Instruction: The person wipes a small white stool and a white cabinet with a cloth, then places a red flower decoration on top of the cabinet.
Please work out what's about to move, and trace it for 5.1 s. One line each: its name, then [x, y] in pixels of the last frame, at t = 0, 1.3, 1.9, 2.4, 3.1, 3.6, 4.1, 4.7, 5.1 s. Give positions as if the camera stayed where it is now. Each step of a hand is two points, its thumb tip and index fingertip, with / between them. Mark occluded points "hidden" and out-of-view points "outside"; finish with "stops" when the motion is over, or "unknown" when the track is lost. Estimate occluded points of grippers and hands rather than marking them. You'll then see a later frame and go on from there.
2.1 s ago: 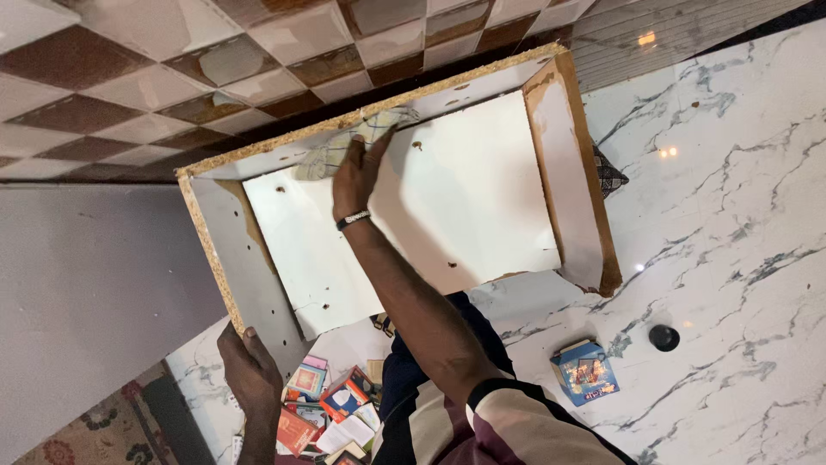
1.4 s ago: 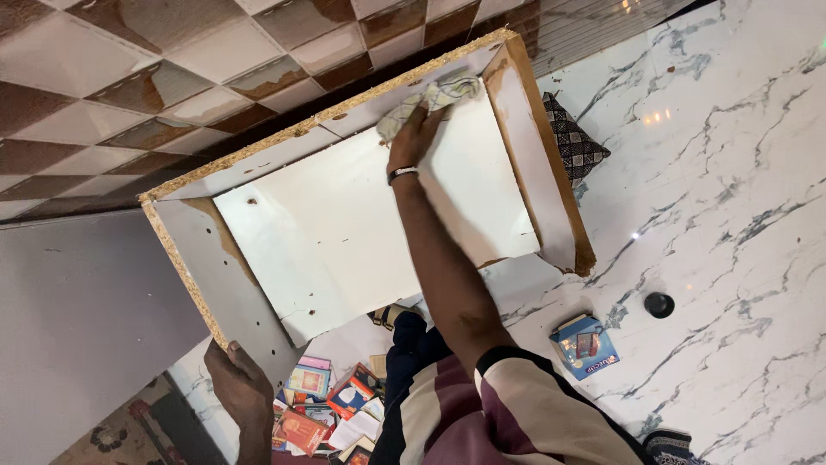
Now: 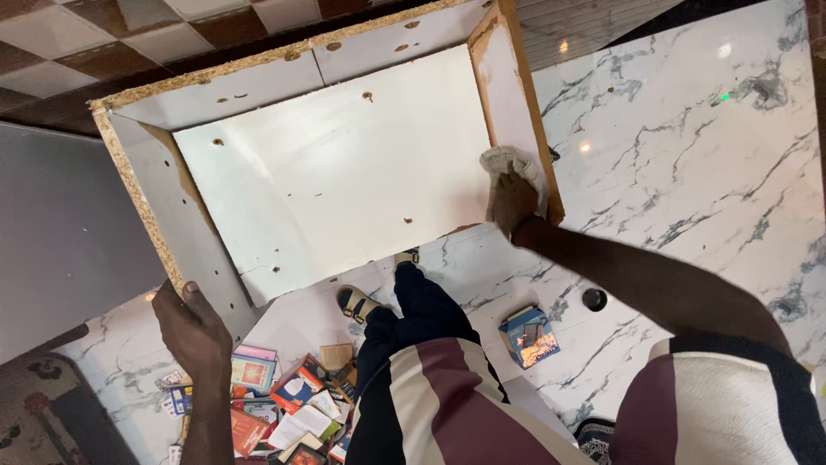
yellow checked cloth: [514, 171] [494, 117] [485, 204] [320, 259] [416, 145] [341, 117] [353, 114] [248, 218] [273, 297]
left hand: [189, 284]/[179, 278] [188, 294]/[182, 287] [189, 296]/[176, 282] [186, 295]/[181, 287] [188, 292]/[179, 281] [186, 289]/[182, 284] [182, 289]/[180, 282] [182, 290]/[173, 280] [175, 295]/[177, 281]
right hand: [496, 200]/[499, 173] [503, 128]/[491, 100] [471, 219]/[474, 200] [311, 285]/[300, 260] [389, 160]/[391, 133] [333, 142]/[325, 114] [325, 126]/[325, 98] [236, 248]/[226, 223] [277, 307]/[272, 293]

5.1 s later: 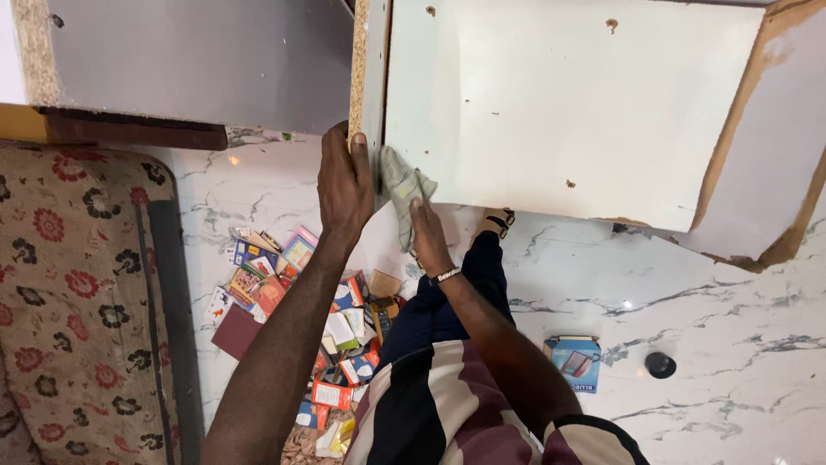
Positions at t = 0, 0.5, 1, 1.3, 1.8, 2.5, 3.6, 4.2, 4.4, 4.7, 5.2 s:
yellow checked cloth: [405, 191] [377, 201] [397, 31] outside [402, 187] [688, 306] outside [753, 234] [713, 178] [656, 179] [727, 26]
left hand: [355, 132]/[352, 123] [353, 134]/[353, 122] [352, 130]/[354, 121] [353, 130]/[355, 120] [359, 133]/[357, 122] [361, 137]/[351, 128] [703, 230]/[676, 217] outside/[802, 79] outside/[804, 85] outside/[817, 84] outside
right hand: [408, 201]/[402, 187] [381, 228]/[373, 206] [395, 59]/[396, 46] [403, 5]/outside [429, 171]/[415, 161] [777, 336]/[731, 269] outside [785, 221]/[757, 204] [729, 205]/[696, 188] [664, 198]/[637, 191] [735, 59]/[719, 37]

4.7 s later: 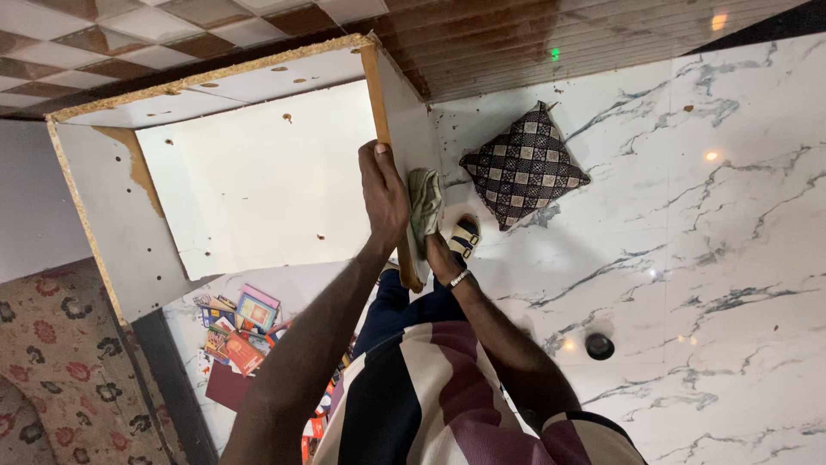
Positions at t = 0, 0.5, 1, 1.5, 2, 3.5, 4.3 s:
yellow checked cloth: [422, 209] [400, 86] [415, 137] [420, 130] [416, 237] [405, 108] [403, 99]
right hand: [425, 227]/[416, 222] [410, 112]/[408, 92] [417, 165]/[410, 147] [420, 148]/[426, 132] [424, 265]/[425, 240] [412, 140]/[417, 117] [409, 133]/[407, 112]

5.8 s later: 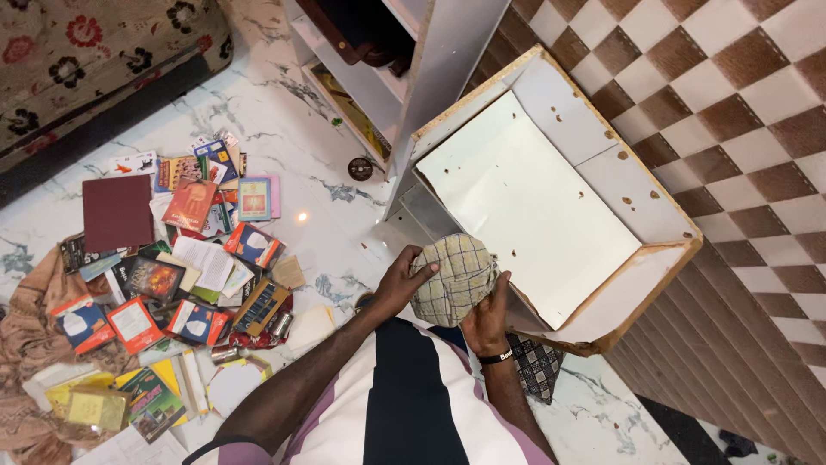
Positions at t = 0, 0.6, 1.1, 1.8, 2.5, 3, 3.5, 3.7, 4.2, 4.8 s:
yellow checked cloth: [454, 278] [416, 204] [378, 133] outside outside outside outside outside outside outside
left hand: [436, 264]/[430, 256] [386, 199]/[383, 200] [345, 97]/[347, 105] outside outside outside outside outside outside outside
right hand: [499, 275]/[468, 257] [452, 209]/[429, 211] [440, 119]/[422, 122] [322, 29]/[323, 3] outside outside outside outside outside outside

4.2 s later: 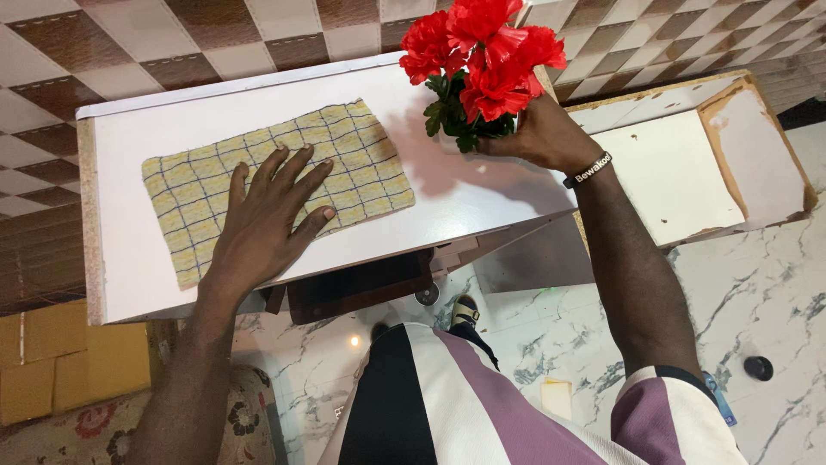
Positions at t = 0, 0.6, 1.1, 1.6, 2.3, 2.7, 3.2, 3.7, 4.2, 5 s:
yellow checked cloth: [277, 189] [290, 181] [339, 167] [330, 175] [305, 176] [294, 179] [273, 180] [465, 86] [485, 144] [210, 216]
red flowers in a white pot: [480, 72] [596, 57] [684, 135] [624, 176] [644, 166] stops
left hand: [331, 215]/[325, 167] [336, 210]/[321, 164] [351, 189]/[326, 168] [346, 211]/[320, 194] [293, 194]/[283, 164] [287, 182]/[276, 150] [263, 197]/[253, 151] [457, 97]/[449, 57] [495, 163]/[494, 117] [193, 238]/[182, 192]
right hand: [479, 152]/[477, 98] [577, 121]/[593, 54] [644, 166]/[661, 145] [593, 192]/[613, 184] [643, 256]/[651, 252] [490, 207]/[475, 168] [291, 210]/[268, 158] [477, 104]/[461, 61] [507, 180]/[508, 123] [211, 266]/[196, 199]

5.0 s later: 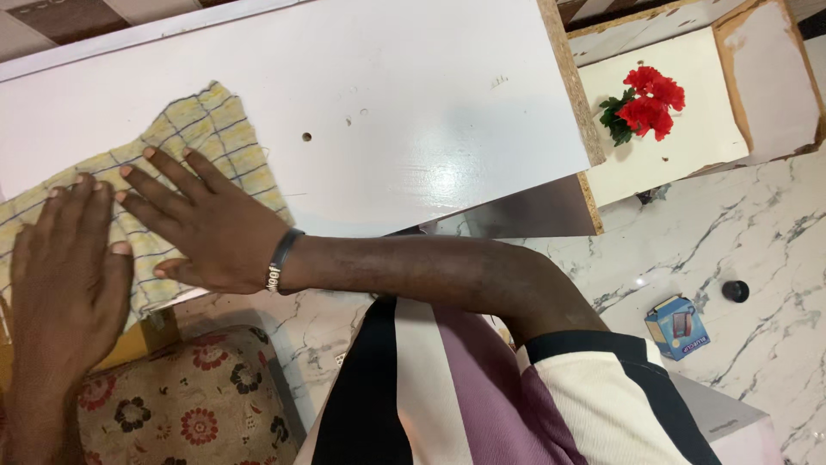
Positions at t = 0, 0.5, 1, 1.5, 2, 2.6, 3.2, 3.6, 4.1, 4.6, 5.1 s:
yellow checked cloth: [148, 213] [216, 158] [414, 16] [368, 37] [86, 112] [110, 254] [363, 161] [468, 99] [229, 151] [191, 99] [418, 17]
left hand: [131, 243]/[107, 187] [233, 174]/[193, 121] [420, 44]/outside [365, 65]/[355, 7] [71, 137]/[43, 81] [79, 307]/[45, 248] [365, 194]/[367, 128] [469, 130]/[477, 70] [220, 188]/[207, 118] [193, 124]/[149, 62] [417, 41]/outside
right hand: [161, 272]/[127, 194] [269, 179]/[229, 127] [439, 64]/[417, 1] [382, 78]/[379, 11] [96, 162]/[72, 88] [122, 319]/[74, 269] [395, 212]/[381, 153] [470, 144]/[488, 83] [245, 192]/[232, 115] [213, 131]/[177, 72] [424, 44]/outside

